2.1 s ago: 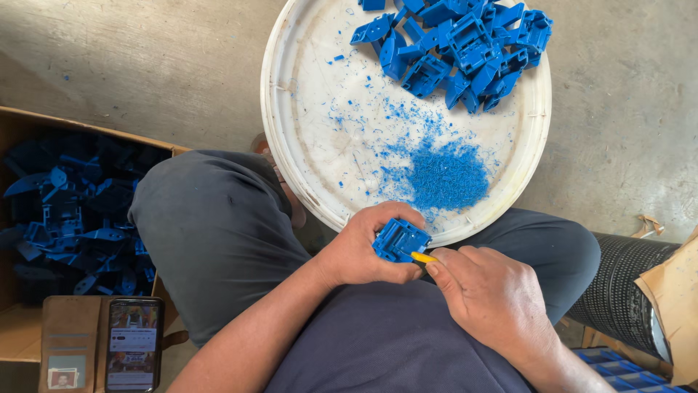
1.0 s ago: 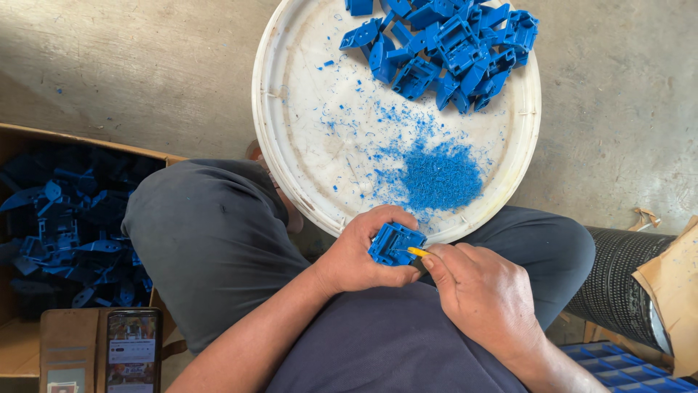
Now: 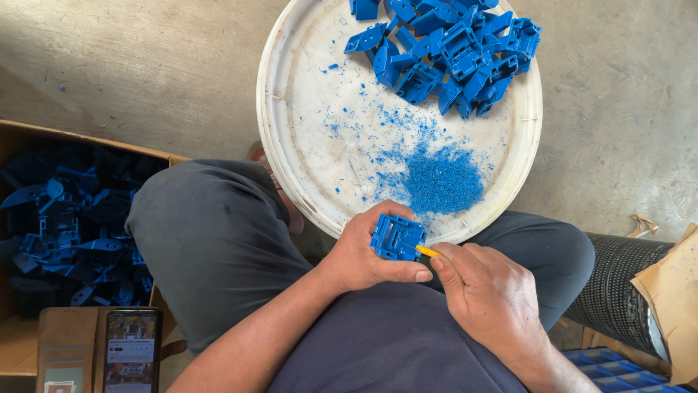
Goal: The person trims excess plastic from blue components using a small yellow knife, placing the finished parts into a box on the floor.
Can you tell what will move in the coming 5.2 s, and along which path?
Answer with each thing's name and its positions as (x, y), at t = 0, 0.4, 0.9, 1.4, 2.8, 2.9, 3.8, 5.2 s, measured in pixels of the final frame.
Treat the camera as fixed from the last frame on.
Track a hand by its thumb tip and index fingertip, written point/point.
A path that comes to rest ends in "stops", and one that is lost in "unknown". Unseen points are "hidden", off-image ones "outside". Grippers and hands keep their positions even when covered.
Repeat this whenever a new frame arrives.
blue plastic component: (397, 238) (399, 238) (400, 238) (401, 237) (400, 245) (399, 247) (398, 246) (390, 191)
left hand: (424, 278)/(414, 228) (426, 280)/(415, 228) (429, 278)/(417, 228) (428, 277)/(414, 229) (423, 288)/(419, 236) (421, 288)/(420, 237) (419, 285)/(417, 238) (395, 222)/(388, 189)

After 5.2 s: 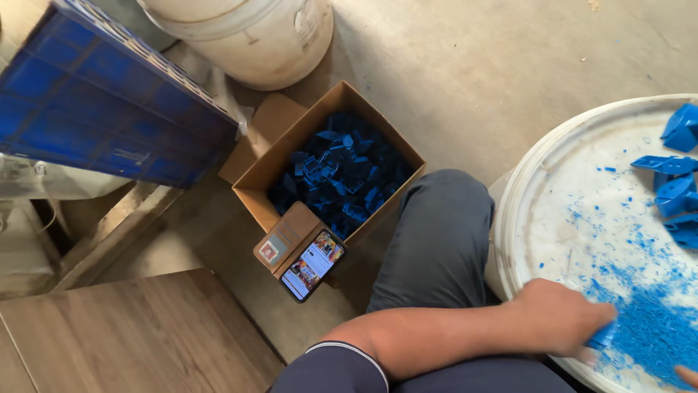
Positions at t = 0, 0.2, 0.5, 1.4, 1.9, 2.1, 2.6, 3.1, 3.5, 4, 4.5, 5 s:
small yellow knife: hidden hidden hidden outside (675, 389) outside outside outside outside outside outside outside
blue plastic component: (602, 333) (663, 366) (685, 347) (665, 325) (611, 345) (613, 351) (602, 360) (599, 364) stops
left hand: (590, 364)/(599, 328) (636, 386)/(663, 351) (690, 382)/(690, 313) (689, 336)/(684, 318) (639, 343)/(641, 332) (638, 346)/(640, 338) (625, 356)/(623, 349) (622, 361)/(620, 355) (620, 361)/(617, 356) stops

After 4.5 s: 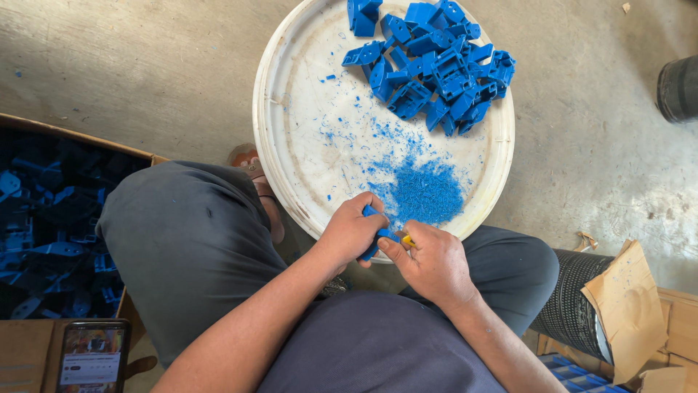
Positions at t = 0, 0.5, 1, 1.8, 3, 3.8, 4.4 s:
small yellow knife: (406, 240) (404, 243) (409, 242) (394, 251) (412, 230) (390, 251) hidden
blue plastic component: (374, 231) (373, 232) (370, 213) (375, 214) (375, 229) (370, 219) hidden
left hand: (385, 221)/(383, 218) (385, 220)/(383, 219) (385, 208)/(378, 194) (383, 206)/(379, 188) (377, 201)/(375, 215) (368, 189)/(367, 204) (408, 158)/(398, 164)
right hand: (380, 242)/(412, 250) (380, 240)/(407, 253) (380, 244)/(402, 250) (373, 251)/(394, 258) (378, 250)/(402, 230) (370, 251)/(392, 249) (421, 156)/(416, 126)

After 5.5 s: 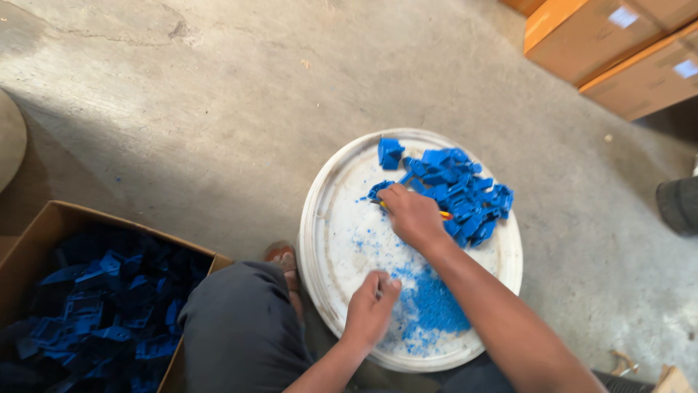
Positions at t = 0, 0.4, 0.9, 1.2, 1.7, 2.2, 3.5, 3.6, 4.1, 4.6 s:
small yellow knife: (414, 210) (427, 314) (421, 304) (422, 296) (409, 296) (436, 290) (394, 314) (392, 316) (394, 315) (392, 322)
blue plastic component: (381, 192) (387, 289) (375, 302) (382, 304) (385, 305) (369, 290) (374, 318) stops
left hand: (397, 283)/(391, 284) (387, 277)/(391, 279) (382, 294)/(381, 283) (386, 300)/(387, 286) (389, 298)/(388, 287) (368, 280)/(372, 274) (380, 289)/(380, 277) stops
right hand: (390, 210)/(381, 198) (408, 319)/(394, 306) (425, 310)/(412, 292) (413, 301)/(409, 285) (402, 300)/(405, 293) (424, 291)/(419, 278) (369, 342)/(394, 315) (369, 340)/(395, 316) (369, 339)/(395, 319) (367, 336)/(397, 327)

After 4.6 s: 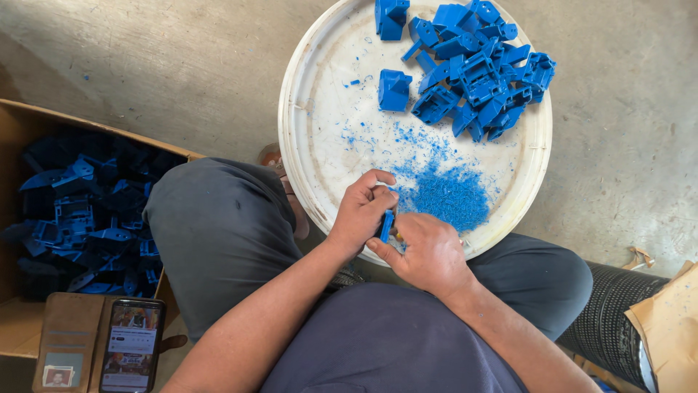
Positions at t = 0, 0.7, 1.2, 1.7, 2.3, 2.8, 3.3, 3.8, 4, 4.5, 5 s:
small yellow knife: (398, 235) (401, 237) (399, 239) (413, 229) (416, 218) (409, 225) (408, 225) (413, 231) (414, 229) (414, 220) (408, 225)
blue plastic component: (385, 224) (387, 223) (386, 224) (386, 216) (389, 220) (393, 218) (393, 220) (397, 214) (389, 209) (397, 198) (395, 197)
left hand: (394, 197)/(396, 187) (394, 196)/(395, 186) (393, 195)/(395, 183) (384, 188)/(387, 181) (389, 186)/(392, 205) (392, 186)/(391, 207) (393, 186)/(392, 210) (394, 184)/(386, 205) (387, 181)/(385, 199) (393, 205)/(392, 204) (396, 199)/(393, 201)
right hand: (368, 247)/(402, 240) (371, 245)/(404, 242) (370, 247)/(406, 245) (385, 231)/(404, 231) (381, 240)/(416, 223) (375, 244)/(414, 230) (375, 244)/(413, 234) (391, 225)/(414, 239) (390, 227)/(409, 235) (388, 221)/(415, 229) (389, 223)/(408, 233)

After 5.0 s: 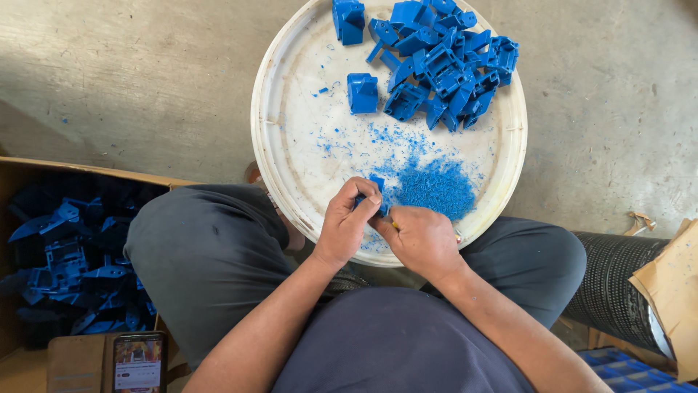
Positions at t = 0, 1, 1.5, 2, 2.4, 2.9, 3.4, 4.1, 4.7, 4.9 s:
small yellow knife: (394, 224) (394, 226) (393, 226) (395, 225) (394, 218) (403, 207) (402, 217) (398, 219) stops
blue plastic component: (375, 198) (370, 215) (370, 217) (372, 218) (374, 219) (372, 212) (378, 218) (380, 221) stops
left hand: (376, 200)/(374, 202) (365, 182)/(358, 203) (368, 183)/(360, 204) (368, 184)/(362, 205) (371, 184)/(364, 206) (374, 183)/(379, 192) (377, 183)/(374, 207) (383, 187)/(378, 209) stops
right hand: (374, 224)/(395, 231) (377, 229)/(378, 224) (379, 230)/(379, 225) (377, 231)/(379, 222) (393, 215)/(389, 213) (405, 211)/(396, 197) (370, 249)/(394, 217) (365, 253)/(397, 224) (363, 262)/(399, 224) (362, 256)/(397, 225)

